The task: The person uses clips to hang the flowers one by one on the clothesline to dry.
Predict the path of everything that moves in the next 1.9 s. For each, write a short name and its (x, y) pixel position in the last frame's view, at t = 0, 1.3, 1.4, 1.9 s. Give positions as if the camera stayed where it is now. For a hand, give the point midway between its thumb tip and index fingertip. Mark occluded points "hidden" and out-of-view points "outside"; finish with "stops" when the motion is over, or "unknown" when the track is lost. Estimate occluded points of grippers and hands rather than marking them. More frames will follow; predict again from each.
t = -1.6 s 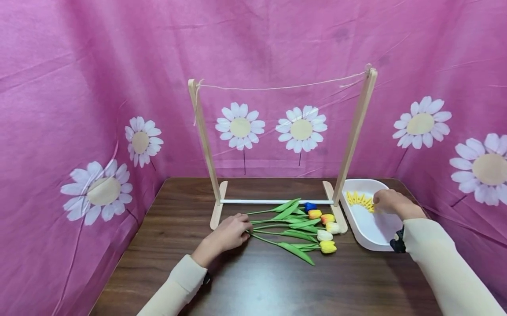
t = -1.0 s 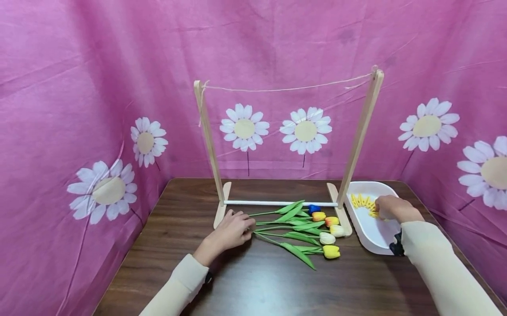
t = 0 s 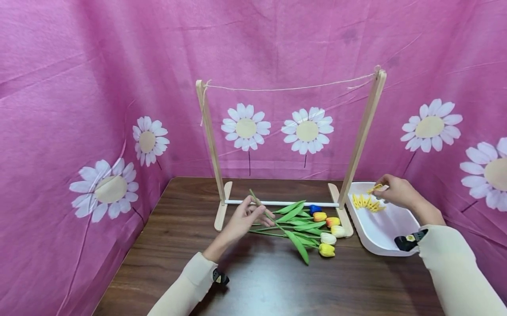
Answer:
yellow tulip: (294, 236) (248, 168) (244, 160) (236, 132)
yellow clothespin: (376, 188) (288, 139) (280, 129) (253, 87)
left hand: (270, 210) (252, 147) (247, 138) (239, 103)
right hand: (384, 191) (296, 135) (288, 126) (260, 80)

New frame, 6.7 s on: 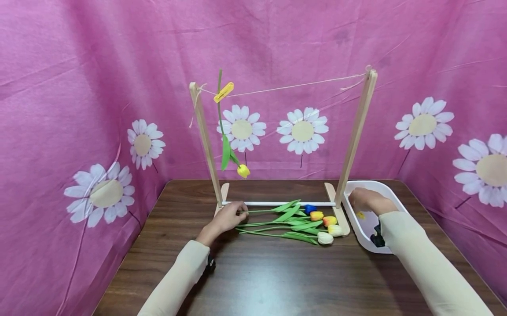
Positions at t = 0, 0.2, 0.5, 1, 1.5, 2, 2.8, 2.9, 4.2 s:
blue tulip: (281, 209) (282, 208) (280, 205) (272, 201) (264, 195) (262, 183) (261, 157) (260, 150) (248, 125)
yellow clothespin: hidden hidden (353, 197) (360, 185) (359, 175) (366, 171) (321, 159) (311, 152) (254, 85)
left hand: (252, 215) (253, 212) (254, 207) (251, 190) (261, 188) (269, 179) (269, 145) (268, 138) (257, 110)

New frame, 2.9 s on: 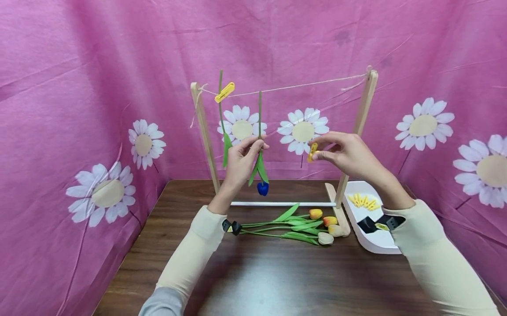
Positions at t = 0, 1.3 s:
blue tulip: (261, 150) (249, 125)
yellow clothespin: (312, 152) (255, 86)
left hand: (269, 138) (258, 110)
right hand: (317, 151) (261, 72)

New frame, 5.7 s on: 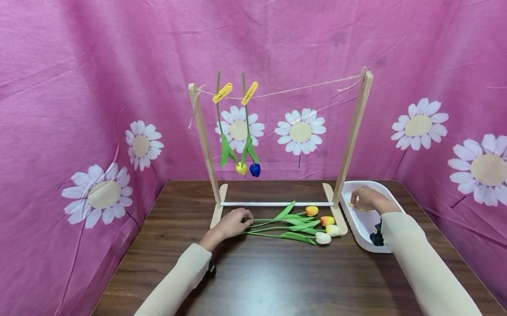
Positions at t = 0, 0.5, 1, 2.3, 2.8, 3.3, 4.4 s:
red-orange tulip: (295, 222) (292, 216) (286, 206) (286, 187) (278, 165) (271, 146) (269, 126)
yellow clothespin: (353, 201) (354, 195) (358, 179) (369, 147) (363, 134) (319, 125) (275, 87)
left hand: (257, 224) (261, 213) (262, 195) (291, 177) (286, 153) (282, 126) (280, 106)
right hand: (364, 209) (364, 200) (364, 182) (373, 142) (368, 125) (325, 119) (283, 73)

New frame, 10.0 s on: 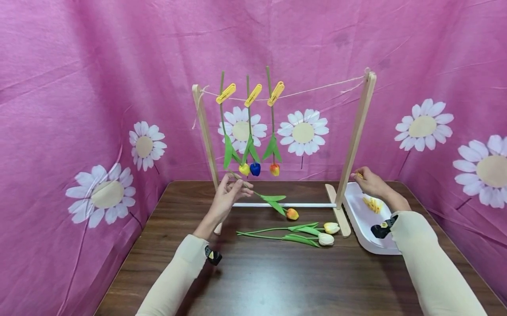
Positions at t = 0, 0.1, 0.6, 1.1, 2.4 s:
orange-yellow tulip: (262, 196) (262, 196) (260, 189) (265, 180) (298, 129)
yellow clothespin: (355, 176) (358, 174) (359, 160) (373, 130) (306, 84)
left hand: (247, 182) (250, 182) (262, 184) (271, 169) (306, 108)
right hand: (363, 175) (362, 174) (363, 159) (379, 124) (317, 70)

